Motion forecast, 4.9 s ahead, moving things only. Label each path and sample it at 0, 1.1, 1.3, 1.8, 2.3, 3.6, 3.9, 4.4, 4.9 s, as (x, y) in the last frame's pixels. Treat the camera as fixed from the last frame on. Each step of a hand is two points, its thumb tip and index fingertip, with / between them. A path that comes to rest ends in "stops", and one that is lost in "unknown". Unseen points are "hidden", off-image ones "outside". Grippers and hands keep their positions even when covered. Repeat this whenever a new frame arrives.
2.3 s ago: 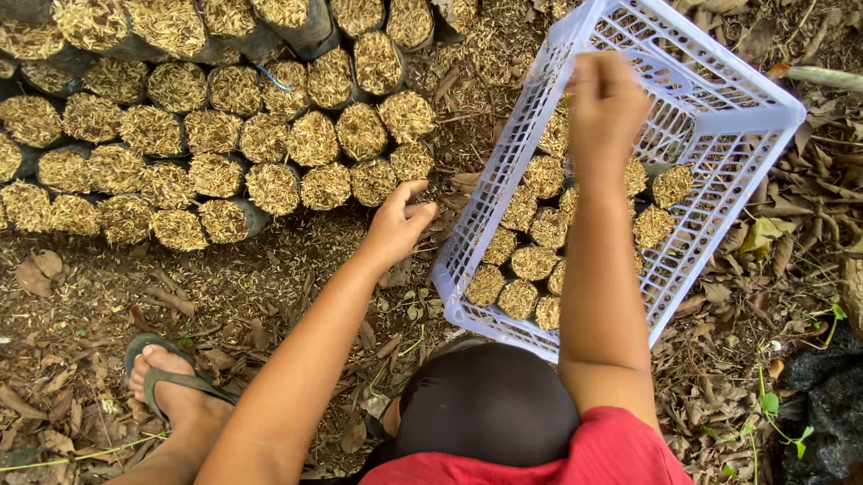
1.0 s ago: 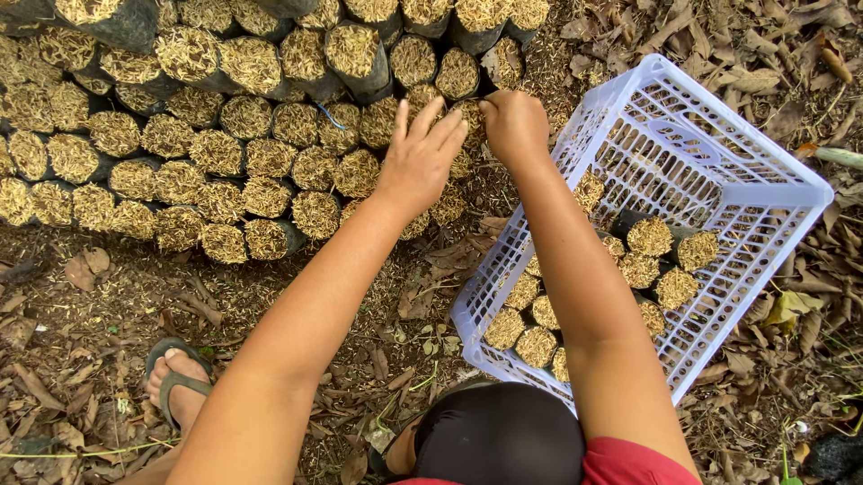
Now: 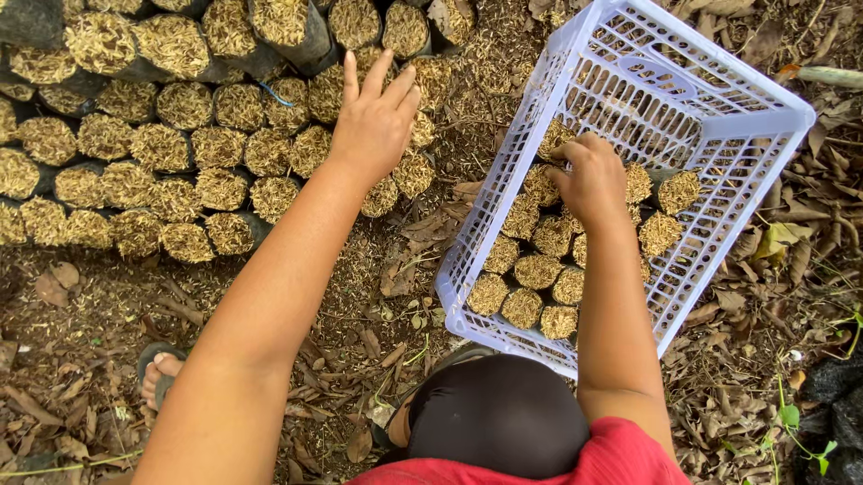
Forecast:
pair of black husk-filled planting bags: (560, 156) (416, 252) (339, 246) (325, 236) (323, 233) (280, 221) stops
pair of black husk-filled planting bags: (511, 234) (511, 234) (511, 234) (511, 234) (511, 234) (511, 234) (511, 234) (482, 230) (350, 248)
left hand: (412, 113)/(420, 84) (273, 315)/(284, 309) (303, 321)/(321, 304) (318, 295)/(323, 260) (315, 284)/(317, 260) (367, 344)/(394, 309) (347, 401)/(351, 381) (423, 264)/(422, 222) (425, 289)/(431, 257)
right hand: (546, 172)/(552, 156) (433, 249)/(443, 240) (348, 245)/(358, 245) (355, 221)/(376, 222) (341, 234)/(376, 233) (637, 231)/(616, 225) (506, 238)/(512, 222) (511, 235)/(513, 233) (421, 247)/(431, 245)

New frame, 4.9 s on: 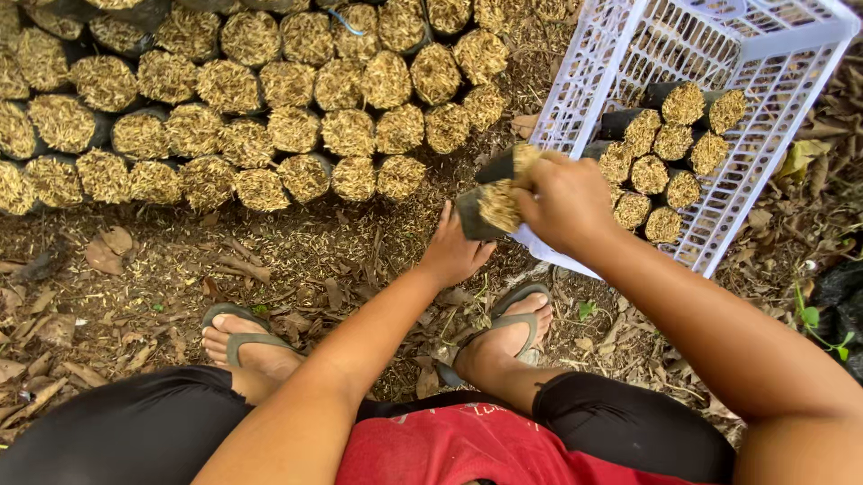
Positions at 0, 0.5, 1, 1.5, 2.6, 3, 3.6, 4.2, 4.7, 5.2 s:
pair of black husk-filled planting bags: (502, 191) (458, 176) (465, 161) (452, 143) stops
pair of black husk-filled planting bags: hidden hidden hidden hidden (630, 156) outside outside outside stops
pair of black husk-filled planting bags: (701, 105) (701, 105) (701, 105) (701, 105) (701, 105) (701, 105) (701, 105) (701, 105) (680, 95) (731, 76)
left hand: (494, 246)/(498, 213) (453, 202)/(463, 203) (430, 189)/(441, 194) (433, 201)/(433, 202) (494, 173)/(493, 162) (446, 62)/(442, 43) outside (408, 21)/outside (494, 72)/(490, 50) (437, 80)/(428, 64)
right hand: (520, 198)/(530, 196) (460, 174)/(474, 175) (476, 166)/(505, 136) (578, 136)/(582, 138) (608, 161)/(616, 166) outside/(568, 4) outside outside (667, 102)/(677, 109) (728, 89)/(735, 90)

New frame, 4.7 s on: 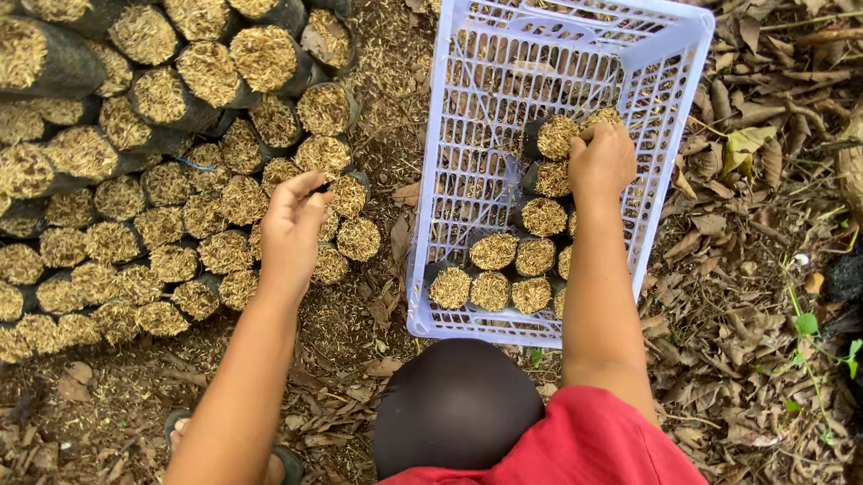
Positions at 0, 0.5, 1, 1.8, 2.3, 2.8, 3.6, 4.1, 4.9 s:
pair of black husk-filled planting bags: (576, 135) (589, 119) (264, 144) (273, 117) (276, 108) (275, 98) (244, 97) stops
pair of black husk-filled planting bags: (564, 181) (564, 181) (564, 181) (564, 181) (564, 181) (576, 163) (587, 131) (239, 152) (249, 112)
left hand: (320, 198)/(320, 176) (286, 211)/(288, 194) (275, 181)/(258, 159) (261, 129)/(256, 119) (253, 130)/(244, 125) (236, 117)/(228, 113) (250, 132)/(247, 127) (184, 156)/(192, 148) (253, 147)/(237, 141)
right hand: (573, 141)/(587, 145) (606, 126)/(613, 125) (306, 125)/(320, 125) (327, 104)/(354, 89) (381, 73)/(393, 72) (609, 160)/(610, 155) (611, 139)/(619, 138) (253, 136)/(266, 133) (269, 123)/(273, 101)

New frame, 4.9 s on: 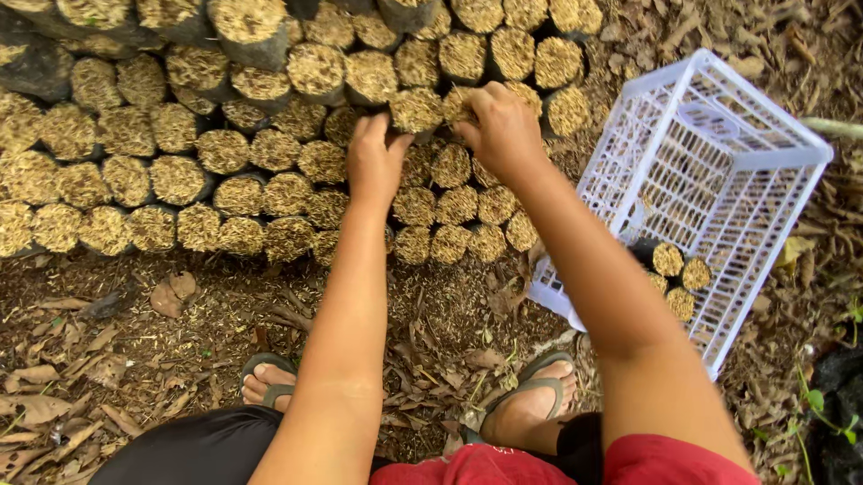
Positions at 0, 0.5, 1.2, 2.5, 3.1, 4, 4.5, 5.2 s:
pair of black husk-filled planting bags: (678, 265) (678, 265) (668, 249) (483, 156) (493, 154) stops
pair of black husk-filled planting bags: (685, 295) (685, 295) (685, 295) (685, 295) (685, 295) (670, 271) (702, 263) (708, 272)
black planting bag filled with husks: (564, 307) (564, 307) (564, 307) (564, 307) (564, 307) (601, 300) (569, 292) (568, 260)
black planting bag filled with husks: (606, 280) (606, 280) (606, 280) hidden hidden (646, 270) (608, 260) (623, 259)
left hand: (409, 139)/(392, 127) (504, 143)/(513, 139) (625, 279)/(637, 269) (468, 181)/(446, 162) (459, 174)/(440, 160) (643, 275)/(652, 268) (574, 273)/(594, 261) (599, 261)/(604, 261)
right hand: (459, 126)/(471, 109) (694, 263)/(694, 258) (652, 265)/(650, 264) (494, 149)/(499, 154) (519, 163)/(529, 156) (673, 276)/(670, 273) (713, 275)/(707, 273) (720, 279)/(718, 285)

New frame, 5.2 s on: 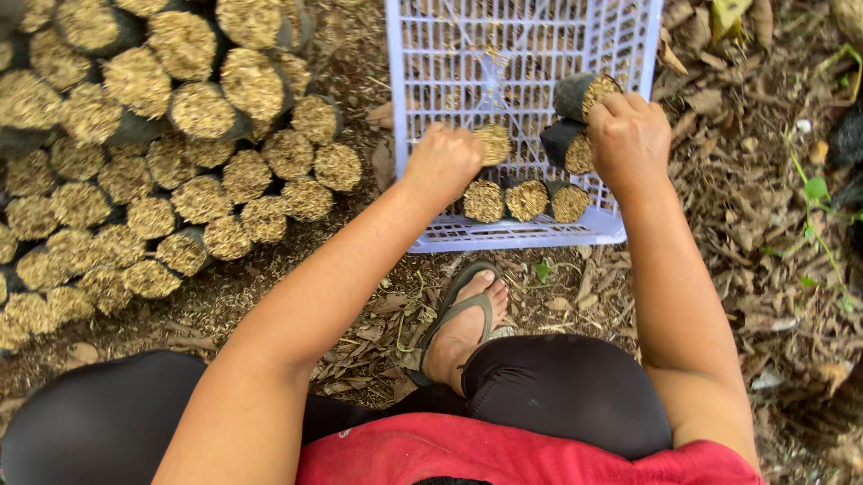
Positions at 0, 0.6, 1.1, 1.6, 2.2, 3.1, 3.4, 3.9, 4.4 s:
pair of black husk-filled planting bags: (577, 123) (437, 79) (230, 161) (226, 134) (224, 135) (200, 132) stops
black planting bag filled with husks: (342, 192) (108, 163) (6, 238) outside (24, 157) outside outside hidden hidden
black planting bag filled with husks: (489, 144) (476, 130) (462, 115) (462, 115) (462, 115) (462, 115) (462, 115) (502, 126) (486, 138)
left hand: (461, 159)/(466, 156) (110, 113)/(117, 115) (44, 228)/(45, 219) (57, 209)/(56, 202) (101, 122)/(97, 115) (89, 143)/(86, 132) (76, 231)/(80, 201) (482, 139)/(463, 135) (459, 119)/(452, 127)
right hand: (604, 123)/(604, 131) (477, 75)/(487, 69) (256, 144)/(267, 147) (238, 118)/(249, 119) (231, 120)/(242, 118) (217, 92)/(193, 75) (534, 65)/(541, 57) (534, 102)/(538, 101) (502, 138)/(490, 126)

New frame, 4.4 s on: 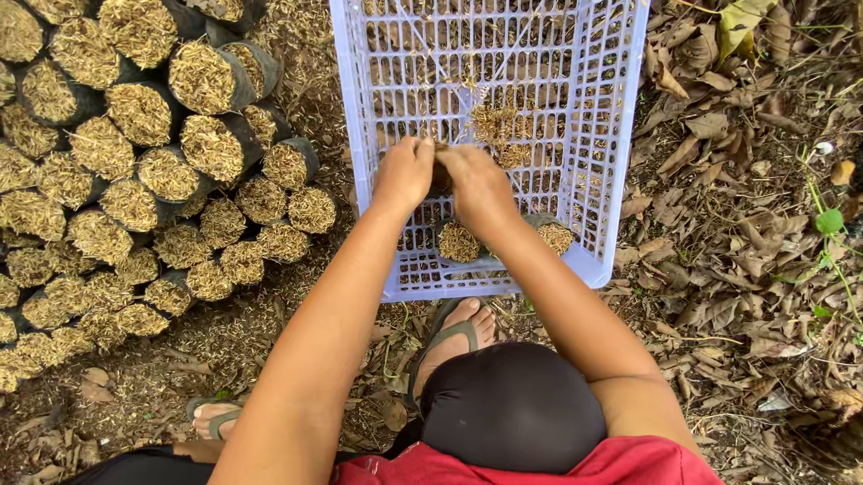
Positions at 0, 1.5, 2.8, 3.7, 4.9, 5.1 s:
black planting bag filled with husks: (440, 172) (315, 198) hidden hidden hidden hidden
black planting bag filled with husks: (458, 241) (458, 241) (458, 241) (481, 210) (43, 197) (60, 205)
pair of black husk-filled planting bags: (539, 237) (539, 237) (539, 237) (523, 214) (237, 245) (61, 343)
left hand: (423, 147)/(422, 153) (293, 176)/(304, 146) (32, 202)/(31, 189) (470, 192)/(469, 199) (69, 217)/(66, 223) (10, 265)/(33, 262)
right hand: (460, 170)/(446, 159) (497, 179)/(492, 169) (520, 199)/(511, 172) (551, 213)/(540, 209) (295, 242)/(279, 226) (115, 319)/(100, 310)

